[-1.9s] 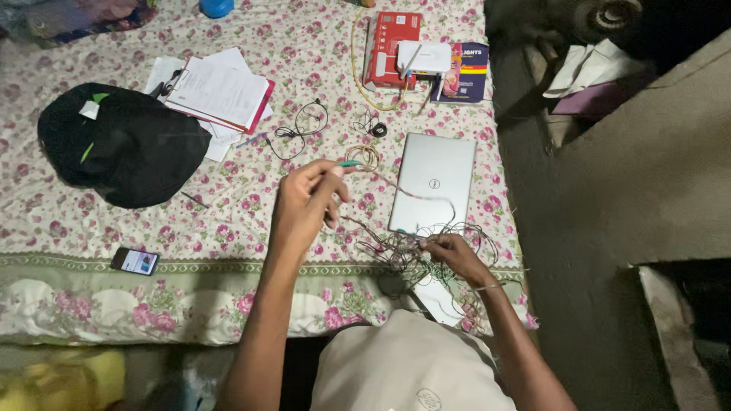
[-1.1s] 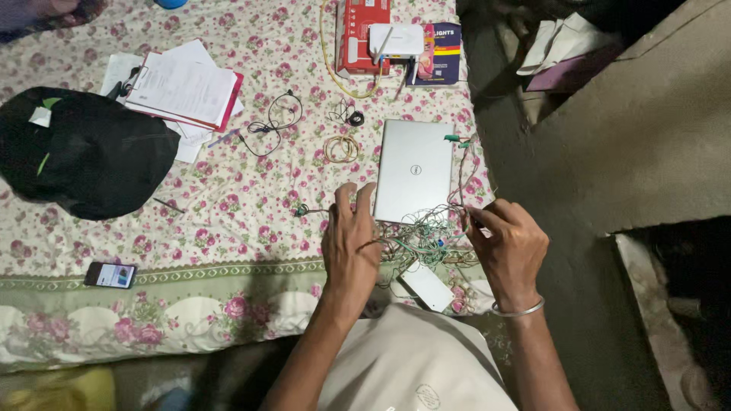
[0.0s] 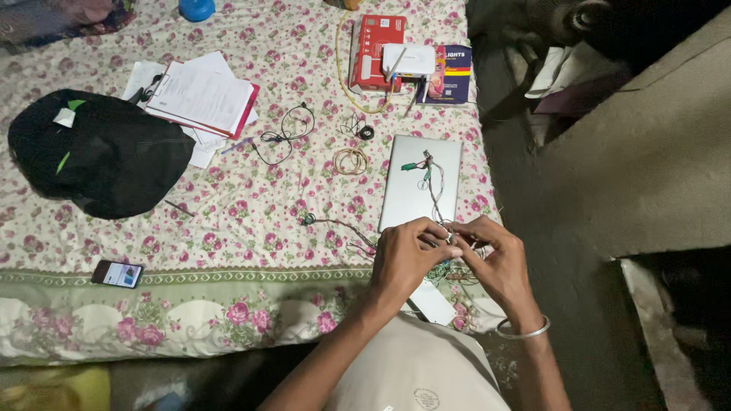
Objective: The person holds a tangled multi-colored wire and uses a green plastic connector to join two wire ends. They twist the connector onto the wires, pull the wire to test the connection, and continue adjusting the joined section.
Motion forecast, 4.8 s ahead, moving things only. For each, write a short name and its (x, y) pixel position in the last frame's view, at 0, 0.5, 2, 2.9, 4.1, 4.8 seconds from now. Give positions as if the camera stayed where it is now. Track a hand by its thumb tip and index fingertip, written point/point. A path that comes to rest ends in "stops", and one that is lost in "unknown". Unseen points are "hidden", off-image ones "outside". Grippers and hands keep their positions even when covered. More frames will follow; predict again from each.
tangled multi-colored wire with green connectors: (445, 231) (451, 229) (446, 242) (431, 243) (398, 208) (408, 225)
left hand: (459, 250)/(442, 238) (452, 242)/(449, 234) (338, 213)/(337, 211) (326, 256)/(327, 215) (212, 187)/(210, 176) (173, 240)/(168, 210)
right hand: (454, 240)/(453, 226) (460, 235)/(446, 224) (617, 267)/(615, 271) (518, 244)/(513, 240) (591, 227)/(593, 218) (677, 198)/(685, 201)

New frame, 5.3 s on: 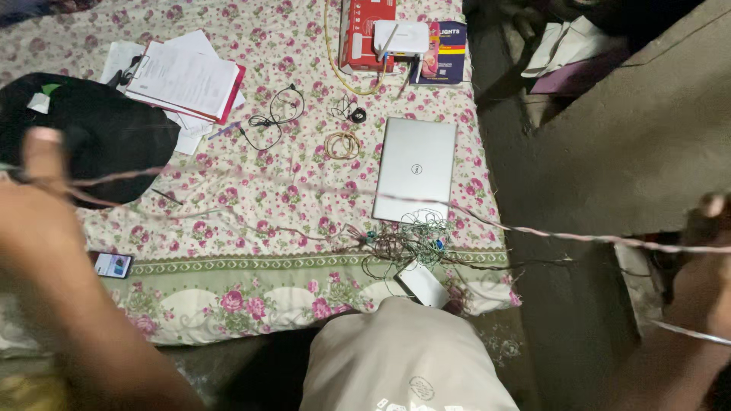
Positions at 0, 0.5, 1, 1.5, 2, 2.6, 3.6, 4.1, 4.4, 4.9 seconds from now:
tangled multi-colored wire with green connectors: (411, 203) (428, 234) (425, 230) (428, 242) (422, 173) (415, 179) (406, 215) (394, 211) (390, 215) (423, 232)
left hand: (139, 160)/(79, 113) (393, 262)/(377, 255) (399, 255)/(389, 237) (340, 233)/(328, 209) (273, 159)/(258, 183) (156, 120)/(117, 157) (215, 152)/(160, 121) (91, 135)/(92, 105) (85, 93)/(68, 64) (421, 214)/(415, 166)
right hand: (702, 189)/(680, 207) (480, 198)/(476, 231) (528, 198)/(508, 227) outside outside outside unknown

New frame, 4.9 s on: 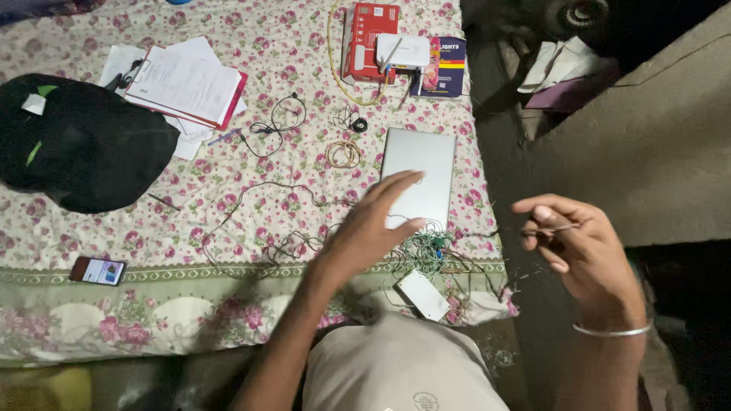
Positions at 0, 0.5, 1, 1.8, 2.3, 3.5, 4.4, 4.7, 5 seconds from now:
tangled multi-colored wire with green connectors: (425, 242) (436, 238) (414, 241) (450, 221) (472, 238) (469, 244) (476, 258) (483, 261) (469, 261)
left hand: (424, 225)/(418, 177) (429, 183)/(414, 211) (228, 202)/(232, 211) (440, 213)/(456, 205) (470, 245)/(484, 234) (474, 251)/(482, 257) (471, 267)/(474, 264) (472, 281)/(473, 271) (470, 277)/(475, 258)
right hand: (545, 209)/(523, 207) (478, 244)/(474, 231) (503, 252)/(499, 246) (487, 274)/(479, 280) (478, 273)/(476, 264) (496, 265)/(500, 269) (490, 263)/(488, 260) (488, 271)/(486, 258) (480, 278)/(481, 260)

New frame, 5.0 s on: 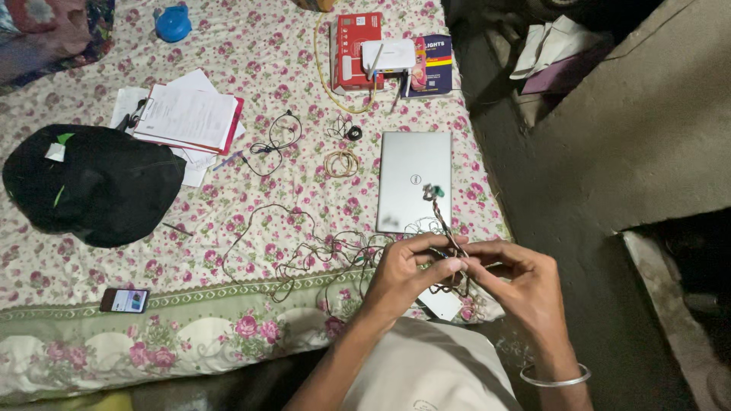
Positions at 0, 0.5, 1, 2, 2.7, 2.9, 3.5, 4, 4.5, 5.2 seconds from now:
tangled multi-colored wire with green connectors: (455, 249) (442, 252) (466, 250) (435, 241) (475, 248) (476, 243) (477, 248) (472, 252) stops
left hand: (455, 265)/(461, 246) (440, 256)/(453, 246) (464, 279)/(461, 269) (429, 253)/(450, 242) (463, 276)/(464, 251) (448, 264)/(449, 247) (446, 262)/(450, 252) (462, 284)/(466, 274) (459, 286)/(462, 274) (467, 272)/(450, 255)
right hand: (468, 265)/(468, 247) (455, 277)/(456, 259) (473, 264)/(477, 253) (454, 288)/(451, 273) (477, 263)/(479, 254) (488, 260)/(490, 247) (479, 267)/(479, 259) (483, 264)/(470, 254) (476, 263)/(464, 261) (472, 273)/(462, 264)

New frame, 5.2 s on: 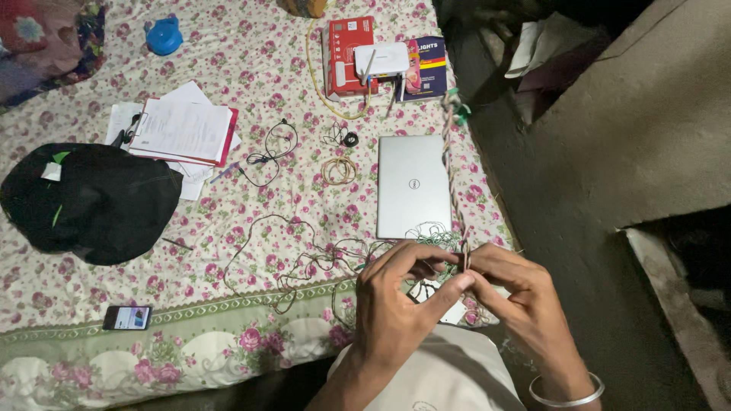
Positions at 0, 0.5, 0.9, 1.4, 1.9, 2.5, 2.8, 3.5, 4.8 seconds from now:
tangled multi-colored wire with green connectors: (465, 253) (459, 250) (472, 258) (451, 258) (455, 253) (455, 254) (455, 254) (460, 257) (452, 253)
left hand: (463, 277)/(446, 260) (444, 275)/(448, 260) (461, 290)/(463, 276) (448, 269)/(441, 251) (453, 273)/(453, 263) (450, 273)/(447, 260) (447, 268)/(447, 257) (446, 274)/(445, 263) (443, 271)/(443, 263)
right hand: (469, 277)/(460, 268) (476, 273)/(477, 251) (480, 273)/(466, 263) (451, 279)/(453, 272) (464, 264)/(460, 252) (453, 260)/(458, 260) (460, 263)/(459, 256) stops

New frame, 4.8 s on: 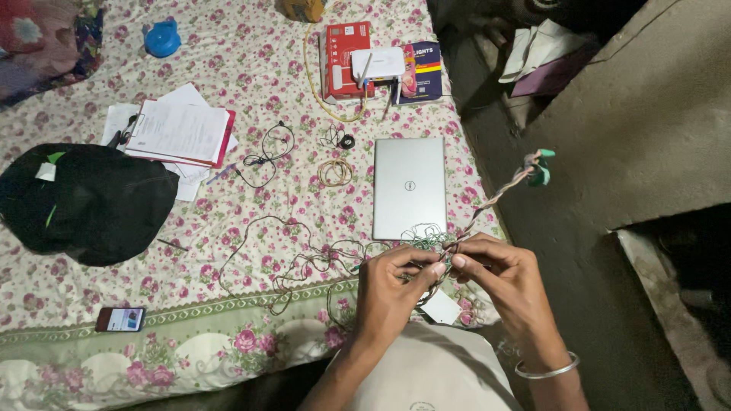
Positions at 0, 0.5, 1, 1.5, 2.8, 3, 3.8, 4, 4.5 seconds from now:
tangled multi-colored wire with green connectors: (450, 249) (451, 245) (457, 255) (459, 246) (450, 243) (446, 246) (463, 254) (465, 253) (472, 238)
left hand: (442, 267)/(442, 259) (432, 262)/(436, 256) (454, 280)/(452, 271) (447, 269)/(434, 260) (442, 259)/(445, 253) (447, 261)/(449, 255) (457, 273)/(453, 261) (459, 276)/(458, 270) (454, 251)/(454, 248)
right hand: (458, 261)/(451, 253) (464, 258)/(461, 248) (467, 266)/(461, 256) (467, 256)/(463, 246) (471, 258)/(473, 244) (458, 265)/(457, 251) (472, 252)/(461, 250) (474, 251)/(468, 250) (486, 241)/(488, 230)

